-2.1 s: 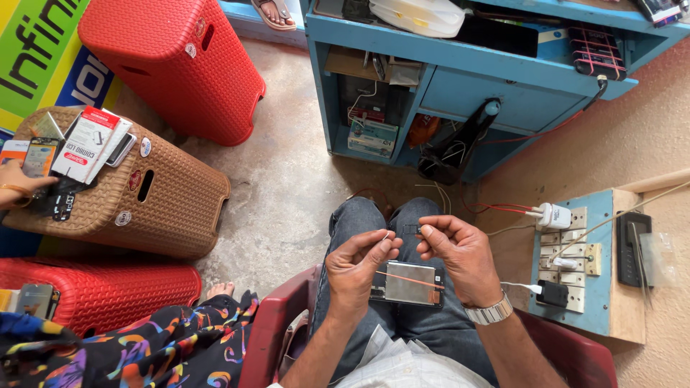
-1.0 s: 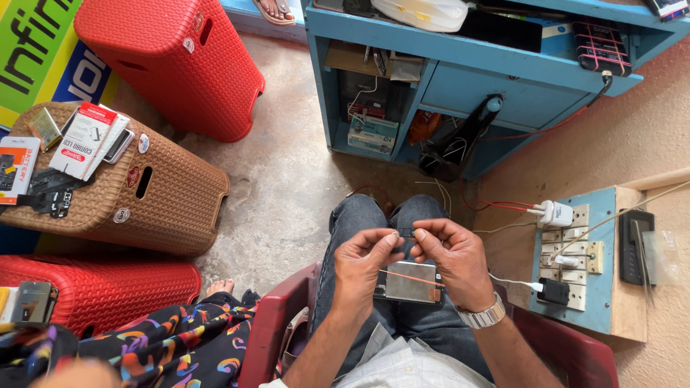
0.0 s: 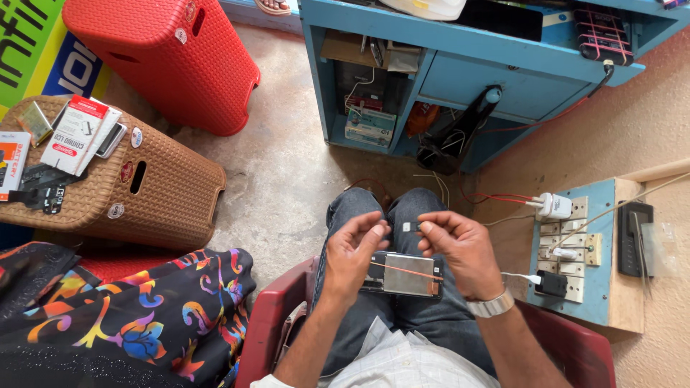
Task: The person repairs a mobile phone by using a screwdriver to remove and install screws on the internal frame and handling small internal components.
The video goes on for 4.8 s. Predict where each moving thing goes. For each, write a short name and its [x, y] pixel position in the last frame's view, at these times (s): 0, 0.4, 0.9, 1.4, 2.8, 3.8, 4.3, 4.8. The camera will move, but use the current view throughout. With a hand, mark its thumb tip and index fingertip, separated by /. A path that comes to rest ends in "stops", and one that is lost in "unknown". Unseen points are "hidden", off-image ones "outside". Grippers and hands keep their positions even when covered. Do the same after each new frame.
smartphone with rubber band: [403, 274] [412, 275] [377, 220] [357, 203] [361, 206] [341, 208] [342, 207] [350, 224]
black SIM tray: [414, 226] [451, 223] [467, 216] [398, 232] [395, 227] hidden hidden hidden
small white SIM card: [406, 226] [444, 221] [459, 215] [389, 232] hidden hidden hidden hidden
left hand: [380, 227]/[382, 215] [389, 281]/[409, 248] [369, 229]/[383, 214] [353, 209]/[362, 198] [365, 212]/[360, 197] [343, 213]/[342, 196] [346, 217]/[343, 199] [351, 236]/[353, 212]
right hand: [428, 227]/[421, 220] [466, 223]/[460, 217] [483, 216]/[475, 210] [415, 230]/[406, 224] [402, 237]/[399, 221] [390, 253]/[388, 234] [395, 250]/[387, 235] [395, 267]/[393, 234]

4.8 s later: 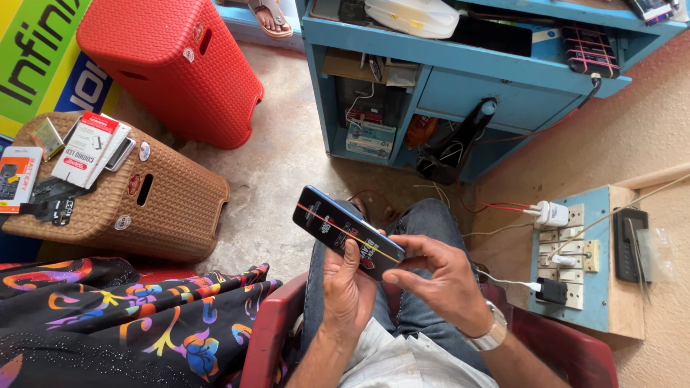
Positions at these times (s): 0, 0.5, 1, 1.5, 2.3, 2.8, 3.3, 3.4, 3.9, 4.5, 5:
smartphone with rubber band: [348, 232] [360, 261] [401, 296] [402, 314] [404, 316] [403, 316] [403, 315] [403, 315] [401, 313] [402, 255] [405, 269]
metal tweezers: hidden hidden outside outside outside outside hidden hidden hidden [518, 175] [488, 266]
left hand: [350, 244]/[352, 220] [345, 268]/[310, 226] [399, 297]/[401, 274] [387, 322]/[397, 310] [389, 319]/[395, 309] [392, 318]/[397, 306] [390, 315]/[396, 302] [388, 317]/[393, 302] [388, 314]/[394, 300] [394, 252]/[407, 235] [405, 269]/[422, 256]
right hand: [393, 274]/[390, 242] [412, 270]/[406, 250] [429, 263]/[413, 259] outside outside outside outside outside outside [489, 195]/[483, 190] [460, 265]/[452, 255]

